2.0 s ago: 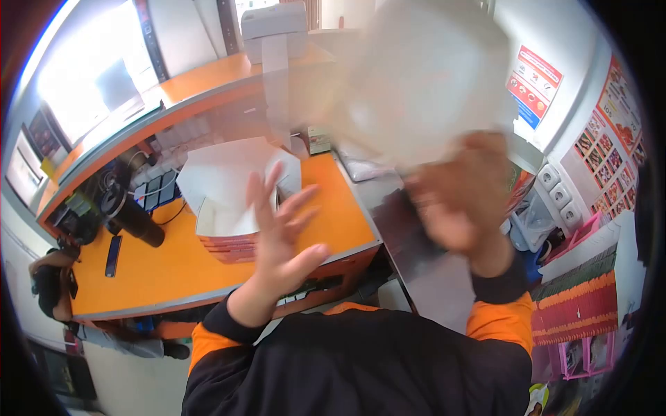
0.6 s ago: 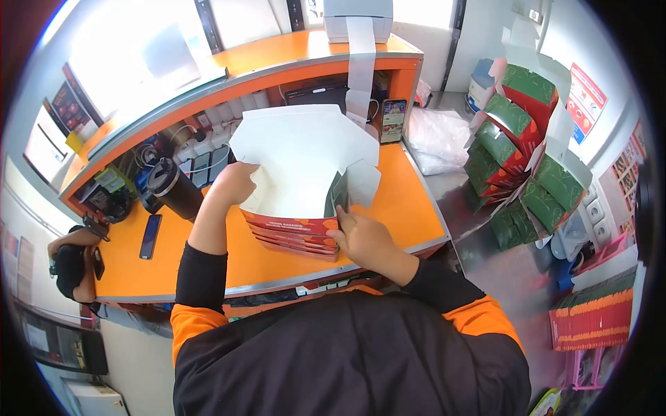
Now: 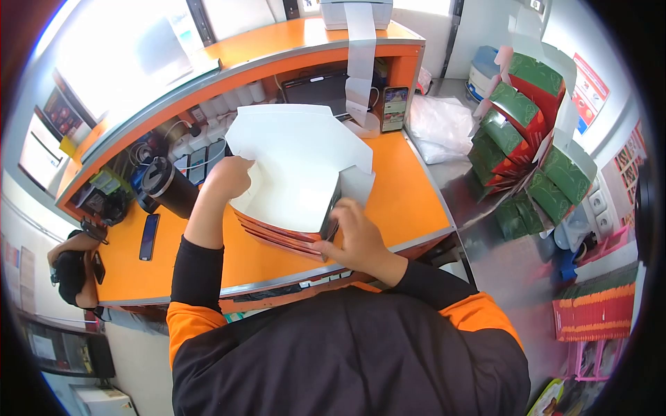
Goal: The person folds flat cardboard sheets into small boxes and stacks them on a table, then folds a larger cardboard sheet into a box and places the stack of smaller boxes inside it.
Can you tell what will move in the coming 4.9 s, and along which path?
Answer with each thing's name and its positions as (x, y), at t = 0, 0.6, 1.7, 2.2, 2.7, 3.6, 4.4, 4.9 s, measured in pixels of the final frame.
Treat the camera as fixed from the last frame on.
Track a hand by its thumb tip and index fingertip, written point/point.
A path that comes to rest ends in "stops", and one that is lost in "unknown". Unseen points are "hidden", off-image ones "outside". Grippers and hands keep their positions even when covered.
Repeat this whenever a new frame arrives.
red and green cardboard box: (291, 185) (288, 191) (335, 187) (335, 187) hidden hidden hidden hidden
red and green cardboard box: (567, 175) (567, 175) (567, 175) (586, 169) (328, 153) (309, 182) (315, 191) (348, 189)
stack of nested red cardboard boxes: (281, 241) (274, 242) (352, 250) (352, 250) (352, 250) (352, 250) (325, 250) (320, 246)
left hand: (238, 177)/(251, 164) (238, 184)/(246, 172) (301, 228)/(298, 223) (313, 241)/(304, 225) (301, 192)/(312, 174) (250, 194)/(251, 190) (263, 201)/(259, 207) (267, 190)/(253, 188)
right hand: (317, 242)/(333, 221) (328, 216)/(333, 192) (397, 188)/(396, 170) (597, 183)/(600, 183) (373, 260)/(383, 225) (368, 216)/(370, 208) (365, 204)/(360, 180) (563, 171)/(586, 160)

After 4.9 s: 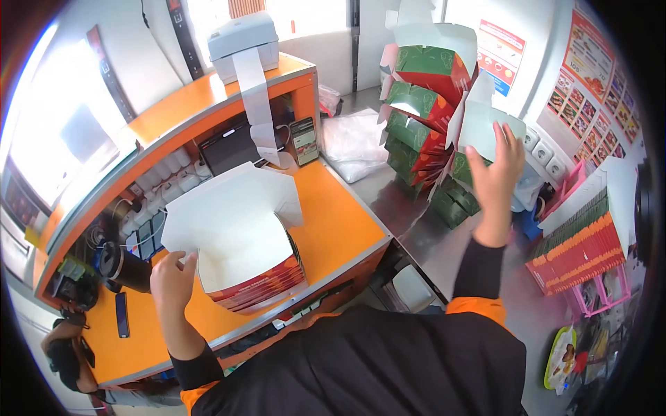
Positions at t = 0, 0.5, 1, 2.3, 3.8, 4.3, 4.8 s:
red and green cardboard box: (473, 166) (484, 170) (494, 124) (223, 224) (209, 249) (237, 233) (239, 244)
stack of nested red cardboard boxes: (262, 293) (262, 293) (262, 293) (262, 293) (250, 299) (263, 289) (268, 291)
left hand: (192, 256)/(183, 257) (228, 249)/(214, 233) (239, 251)/(225, 234) (185, 242)/(181, 232) (247, 260)/(242, 256) (207, 255)/(201, 245) (213, 289)/(219, 280)
right hand: (474, 147)/(498, 125) (495, 170)/(496, 163) (530, 139)/(541, 132) (268, 243)/(276, 206) (263, 286)/(263, 263) (301, 245)/(291, 226) (283, 245)/(288, 234)

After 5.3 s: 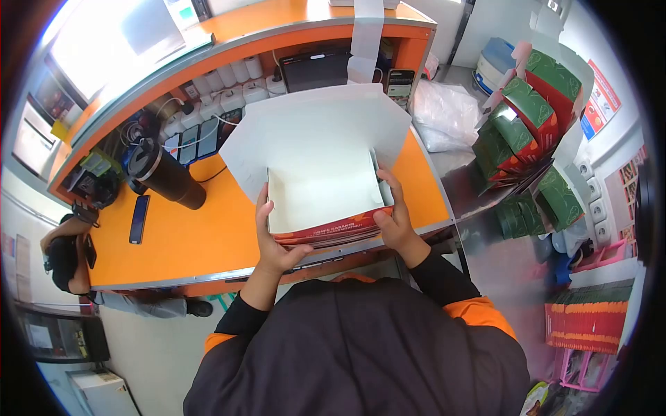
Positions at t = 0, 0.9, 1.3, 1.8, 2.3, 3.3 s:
red and green cardboard box: (323, 187) (331, 184) (352, 181) (352, 181) hidden hidden
red and green cardboard box: (560, 196) (560, 196) (560, 196) (596, 198) (361, 174) (313, 169)
left hand: (313, 251)/(270, 199) (307, 236)/(282, 217) (304, 249)/(284, 208) (447, 291)/(422, 192) (290, 155)/(287, 138) (247, 169)/(246, 147)
right hand: (374, 213)/(380, 172) (381, 219)/(391, 222) (555, 192)/(584, 185) (564, 240)/(569, 241) (435, 203)/(433, 149) (372, 221)/(378, 214)

